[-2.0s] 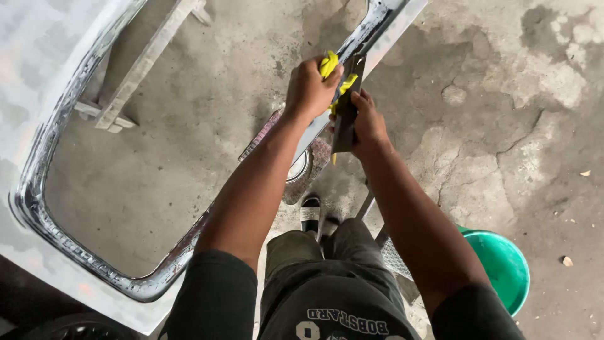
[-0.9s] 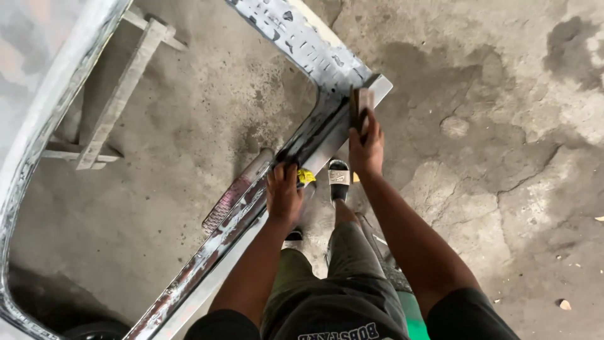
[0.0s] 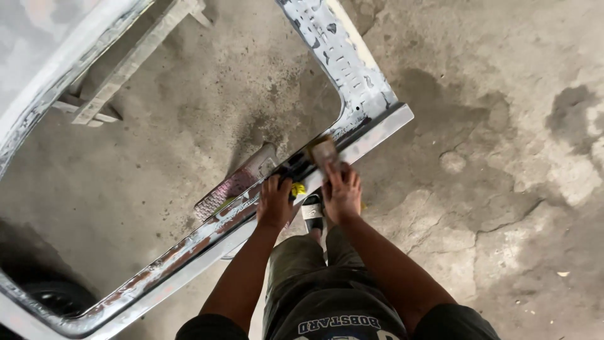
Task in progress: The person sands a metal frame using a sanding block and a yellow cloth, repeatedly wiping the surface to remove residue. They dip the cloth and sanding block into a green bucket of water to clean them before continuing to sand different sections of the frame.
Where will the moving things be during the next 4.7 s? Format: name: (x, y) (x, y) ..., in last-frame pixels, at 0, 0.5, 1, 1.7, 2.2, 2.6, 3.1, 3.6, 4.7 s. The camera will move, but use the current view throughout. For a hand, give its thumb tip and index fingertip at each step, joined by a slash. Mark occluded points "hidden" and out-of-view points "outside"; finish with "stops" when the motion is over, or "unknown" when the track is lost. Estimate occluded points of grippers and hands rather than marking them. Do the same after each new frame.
yellow and dark grey cloth: (295, 186) (304, 182) (375, 100) outside (376, 89) outside outside (365, 63) (349, 27)
sanding block with sandpaper: (327, 161) (324, 161) (379, 76) outside (383, 46) outside outside outside outside
left hand: (291, 201)/(290, 179) (303, 191)/(298, 175) (373, 109)/(366, 93) (323, 13)/(317, 3) (375, 99)/(371, 90) outside outside (369, 70)/(356, 67) (350, 23)/(339, 34)
right hand: (323, 183)/(327, 159) (336, 177)/(323, 162) (395, 98)/(386, 75) (354, 22)/outside (393, 71)/(389, 41) outside outside outside outside

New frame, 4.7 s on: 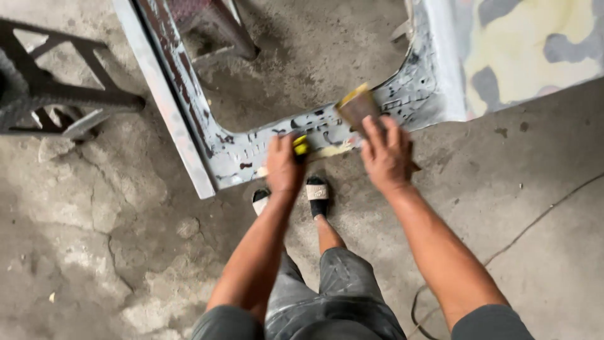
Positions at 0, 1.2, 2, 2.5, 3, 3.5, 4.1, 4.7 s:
yellow and dark grey cloth: (299, 147) (336, 134) (460, 52) (476, 45) outside (512, 15) (537, 62) (534, 46)
sanding block with sandpaper: (363, 115) (400, 96) (528, 49) outside outside outside outside outside
left hand: (304, 150)/(296, 136) (334, 140)/(335, 124) (475, 71)/(449, 30) (507, 68)/(526, 36) outside (496, 41)/(525, 16) (532, 88)/(563, 71) (568, 77)/(572, 62)
right hand: (365, 144)/(368, 118) (389, 126)/(404, 100) (491, 80)/(536, 53) (537, 29)/outside (539, 21)/outside (573, 17)/outside outside outside

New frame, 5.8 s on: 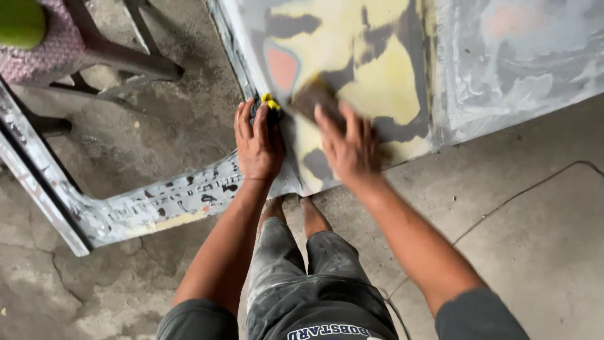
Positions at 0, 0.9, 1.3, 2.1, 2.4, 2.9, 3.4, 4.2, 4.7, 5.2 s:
yellow and dark grey cloth: (268, 108) (263, 114) (265, 115) (264, 115) (265, 117) stops
sanding block with sandpaper: (324, 106) (305, 60) (313, 177) (321, 145) (327, 61) (302, 102) (308, 175) (332, 105) (319, 174) (309, 156)
left hand: (273, 125)/(264, 104) (269, 134)/(261, 111) (269, 138)/(263, 111) (269, 138)/(264, 111) (272, 135)/(263, 113) (271, 136)/(261, 112) (272, 140)/(263, 112) stops
right hand: (324, 136)/(319, 110) (307, 93)/(302, 57) (314, 195)/(310, 173) (323, 171)/(320, 148) (326, 101)/(325, 68) (305, 132)/(299, 100) (314, 199)/(305, 177) (329, 135)/(329, 105) (323, 200)/(318, 179) (314, 183)/(306, 162)

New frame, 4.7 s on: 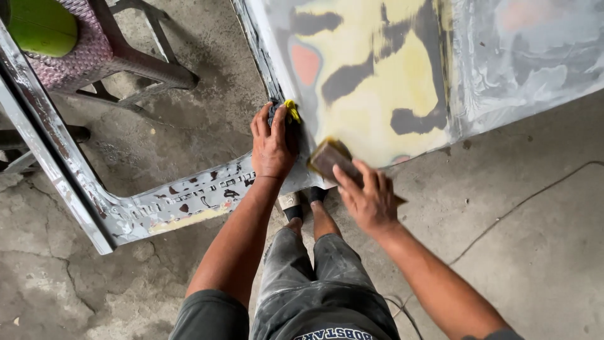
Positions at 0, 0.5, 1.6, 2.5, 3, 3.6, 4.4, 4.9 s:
yellow and dark grey cloth: (287, 114) (286, 113) (285, 115) (339, 97) (358, 34) (359, 33) (364, 42) (342, 57)
sanding block with sandpaper: (337, 165) (327, 147) (340, 62) (381, 130) (424, 92) (427, 26) (406, 98) (408, 14)
left hand: (290, 134)/(283, 106) (288, 135)/(283, 105) (288, 131)/(283, 107) (343, 117)/(342, 90) (362, 54)/(361, 25) (367, 53)/(363, 24) (364, 68)/(359, 26) (350, 80)/(341, 47)
right hand: (341, 192)/(336, 170) (331, 175)/(325, 153) (340, 97)/(340, 62) (386, 154)/(380, 125) (419, 122)/(425, 88) (416, 62)/(431, 18) (403, 129)/(410, 95) (401, 53)/(413, 9)

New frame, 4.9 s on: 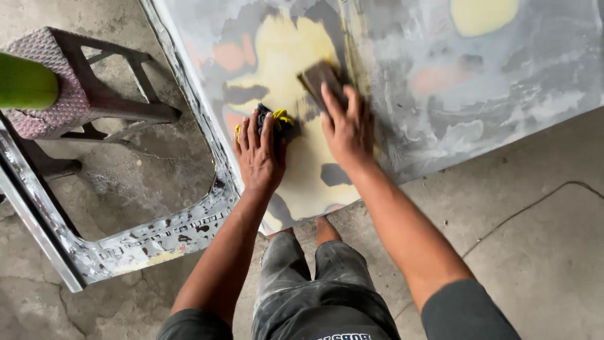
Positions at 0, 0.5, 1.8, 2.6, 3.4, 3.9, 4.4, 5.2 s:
yellow and dark grey cloth: (274, 122) (344, 118) (265, 181) (235, 156) (249, 232) (131, 278) outside outside
sanding block with sandpaper: (325, 88) (381, 136) (302, 132) (267, 150) (255, 230) (159, 257) outside outside
left hand: (284, 140)/(270, 114) (343, 148)/(351, 120) (269, 202)/(264, 179) (249, 181)/(234, 160) (254, 244)/(245, 229) (148, 287)/(128, 280) outside outside
right hand: (326, 118)/(327, 86) (371, 163)/(382, 136) (309, 161)/(302, 133) (274, 174)/(262, 148) (261, 248)/(256, 221) (147, 245)/(137, 240) outside outside

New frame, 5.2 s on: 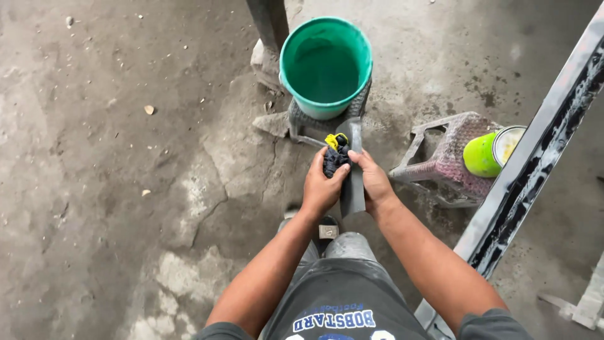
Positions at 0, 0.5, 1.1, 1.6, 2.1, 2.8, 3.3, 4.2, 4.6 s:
yellow and dark grey cloth: (335, 155) (318, 78) (318, 90) (313, 101) (310, 97) (312, 48) (308, 82) (307, 89) (311, 74)
sanding block with sandpaper: (352, 168) (333, 92) (327, 109) (328, 115) (329, 110) (341, 67) (329, 57) (316, 104) (331, 60)
left hand: (346, 166)/(328, 147) (319, 80)/(315, 76) (322, 94)/(315, 93) (314, 90)/(311, 90) (313, 92)/(307, 92) (321, 55)/(309, 47) (321, 68)/(311, 60) (313, 80)/(311, 84) (320, 61)/(322, 66)
right hand: (352, 152)/(343, 145) (335, 82)/(333, 80) (329, 99)/(332, 99) (337, 100)/(344, 103) (334, 106)/(339, 109) (349, 68)/(352, 68) (331, 71)/(331, 70) (324, 107)/(334, 105) (336, 65)/(336, 59)

